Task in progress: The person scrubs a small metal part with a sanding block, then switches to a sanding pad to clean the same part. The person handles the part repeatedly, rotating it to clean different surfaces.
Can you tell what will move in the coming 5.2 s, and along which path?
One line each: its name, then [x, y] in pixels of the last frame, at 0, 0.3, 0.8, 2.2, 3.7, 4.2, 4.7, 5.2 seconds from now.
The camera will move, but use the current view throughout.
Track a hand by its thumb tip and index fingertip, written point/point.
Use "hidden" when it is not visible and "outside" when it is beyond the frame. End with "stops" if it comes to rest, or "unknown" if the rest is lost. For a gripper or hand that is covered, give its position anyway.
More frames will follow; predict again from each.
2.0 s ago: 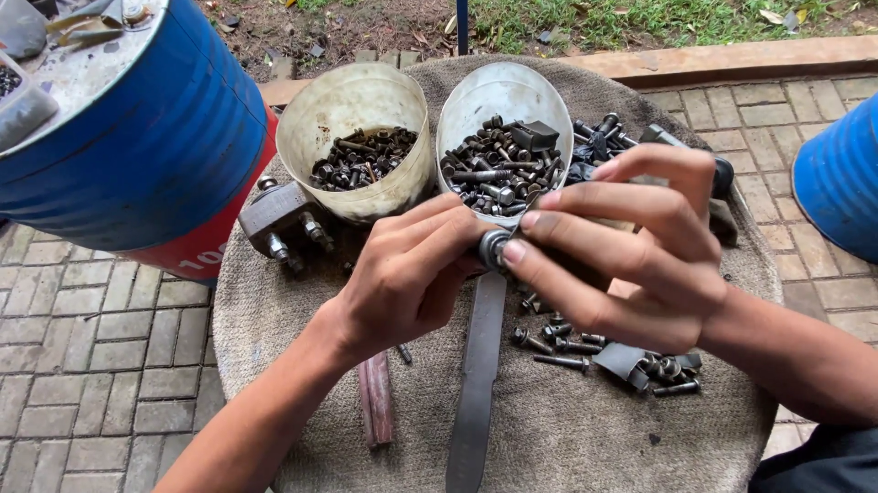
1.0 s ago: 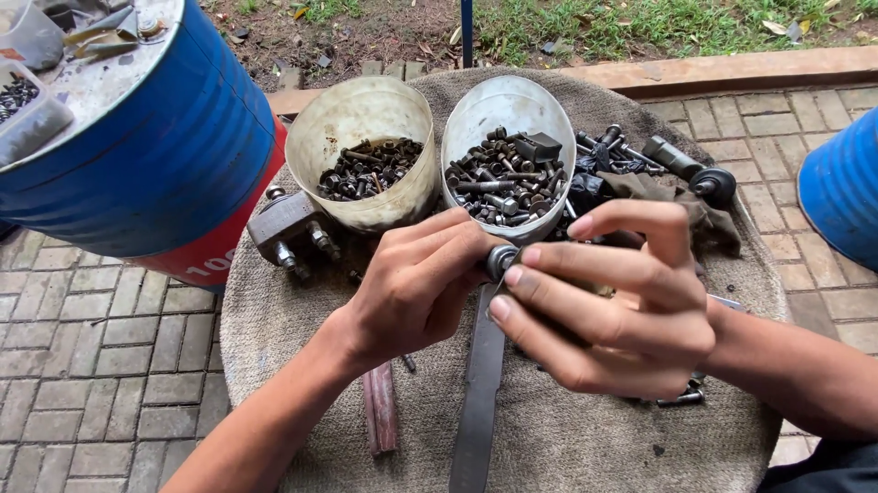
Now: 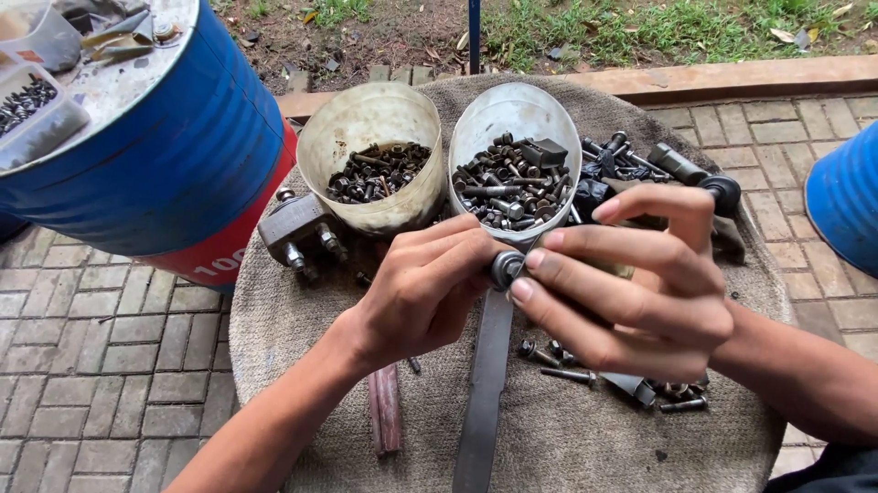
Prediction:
small flanged metal bolt: [508, 268] [506, 270] [509, 271] [508, 275] hidden hidden [472, 231] [474, 232]
folded olive-grey sanding pad: [604, 267] [606, 275] [608, 259] hidden [409, 251] [463, 215] [474, 244] [476, 246]
left hand: [490, 273]/[497, 273] [486, 269]/[498, 272] [489, 270]/[504, 270] [489, 279]/[503, 271] [441, 261]/[451, 253] [463, 233]/[470, 230] [459, 249]/[464, 249] [461, 246]/[469, 250]
right hand: [530, 287]/[514, 297] [526, 291]/[510, 302] [533, 282]/[516, 289] [525, 289]/[518, 298] [456, 285]/[412, 267] [495, 238]/[464, 228] [518, 266]/[473, 252] [516, 273]/[476, 258]

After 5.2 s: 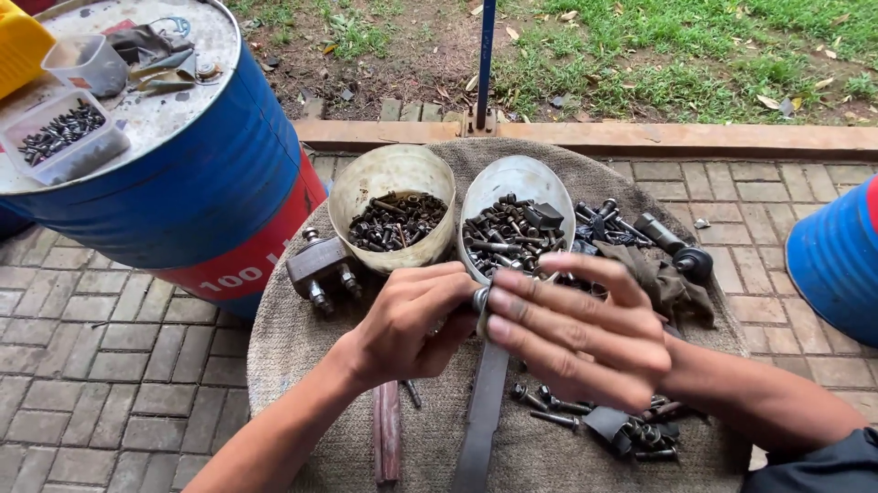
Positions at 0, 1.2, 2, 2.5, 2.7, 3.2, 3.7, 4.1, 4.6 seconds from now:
folded olive-grey sanding pad: [484, 315] [493, 295] [499, 305] [500, 315] [505, 290] [507, 278] [509, 292] [506, 288] [506, 273]
right hand: [516, 341]/[483, 325] [522, 327]/[490, 313] [526, 343]/[495, 329] [525, 346]/[495, 338] [537, 330]/[497, 317] [535, 317]/[502, 307] [530, 332]/[500, 318] [532, 327]/[499, 314] [535, 312]/[499, 297]

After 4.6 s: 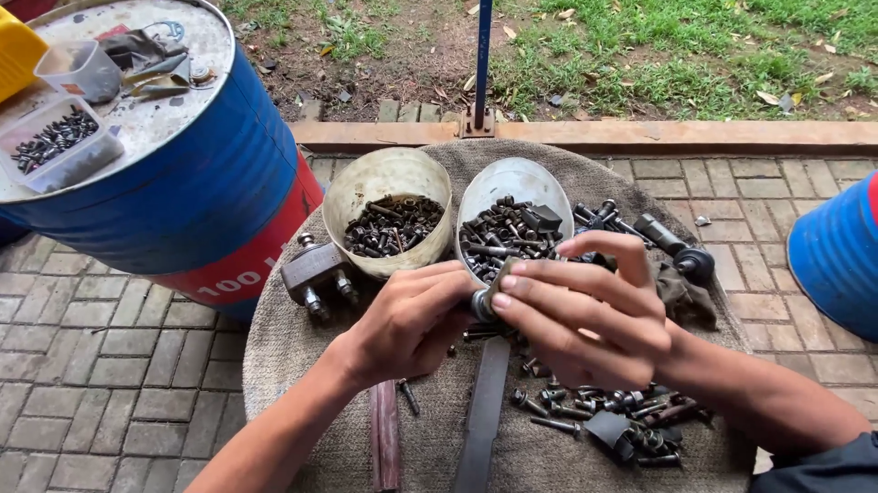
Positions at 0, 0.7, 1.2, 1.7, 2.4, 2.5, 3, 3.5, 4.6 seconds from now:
folded olive-grey sanding pad: [501, 282] [495, 316] [499, 296] [504, 298] [509, 291] [503, 321] [505, 303] stops
left hand: [472, 310]/[479, 306] [475, 313]/[480, 315] [475, 313]/[480, 310] [478, 311]/[477, 318] [478, 313]/[482, 314] [476, 315]/[481, 317] stops
right hand: [531, 323]/[494, 306] [516, 333]/[496, 327] [523, 320]/[501, 309] [516, 334]/[496, 326] [525, 322]/[504, 315] [518, 350]/[494, 347] [519, 338]/[497, 324] [537, 336]/[499, 315] [520, 344]/[496, 331]

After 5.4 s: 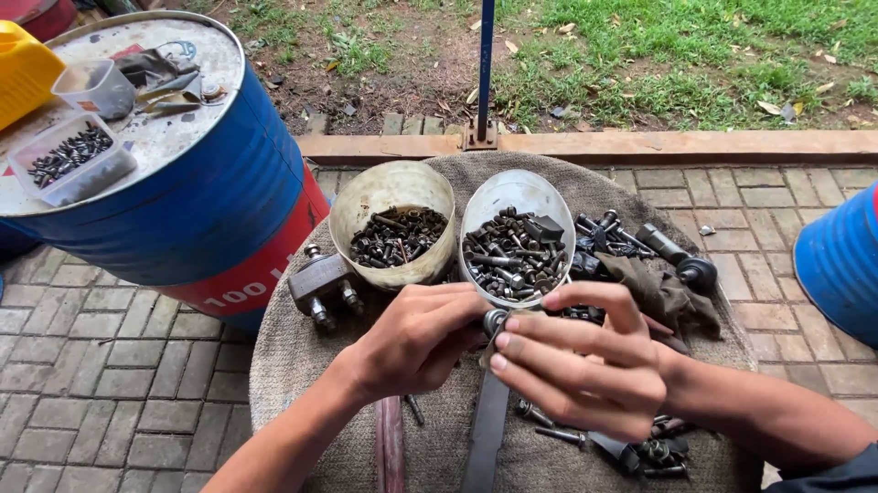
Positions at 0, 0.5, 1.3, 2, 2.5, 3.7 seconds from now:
folded olive-grey sanding pad: [494, 342] [496, 342] [511, 307] [492, 349] [490, 348] [506, 250]
right hand: [513, 371]/[492, 365] [514, 368]/[497, 354] [531, 349]/[500, 331] [515, 376]/[491, 370] [514, 376]/[491, 364] [516, 264]/[503, 255]

